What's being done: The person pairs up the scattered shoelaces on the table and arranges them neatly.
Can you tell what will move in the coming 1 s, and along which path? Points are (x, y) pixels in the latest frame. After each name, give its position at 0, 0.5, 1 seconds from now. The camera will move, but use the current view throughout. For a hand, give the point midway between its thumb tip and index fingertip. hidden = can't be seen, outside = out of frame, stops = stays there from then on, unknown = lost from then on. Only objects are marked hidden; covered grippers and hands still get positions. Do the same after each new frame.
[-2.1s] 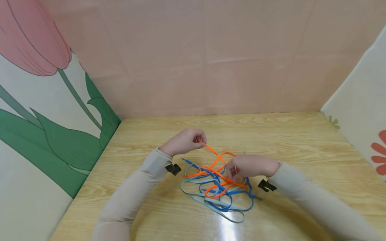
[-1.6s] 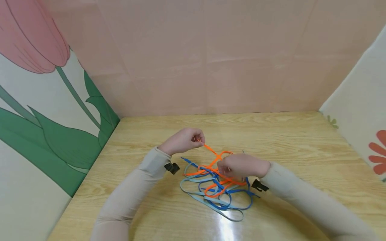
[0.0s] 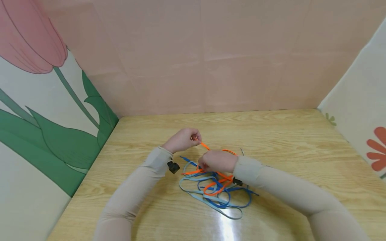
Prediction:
orange shoelace: (206, 147) (205, 146) (213, 164)
light blue shoelace: (189, 179) (190, 177) (195, 174)
right hand: (213, 171) (212, 170) (213, 155)

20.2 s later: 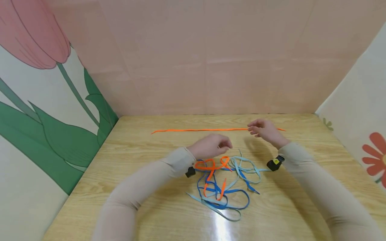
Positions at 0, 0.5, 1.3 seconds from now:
left hand: (235, 150) (239, 168) unknown

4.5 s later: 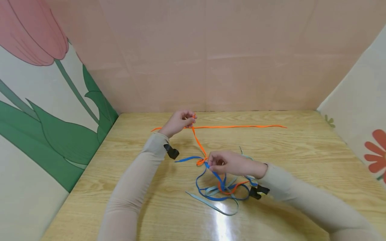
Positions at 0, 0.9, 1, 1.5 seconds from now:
dark blue shoelace: (216, 175) (231, 137) (232, 131) hidden
right hand: (218, 168) (242, 126) (247, 120) unknown

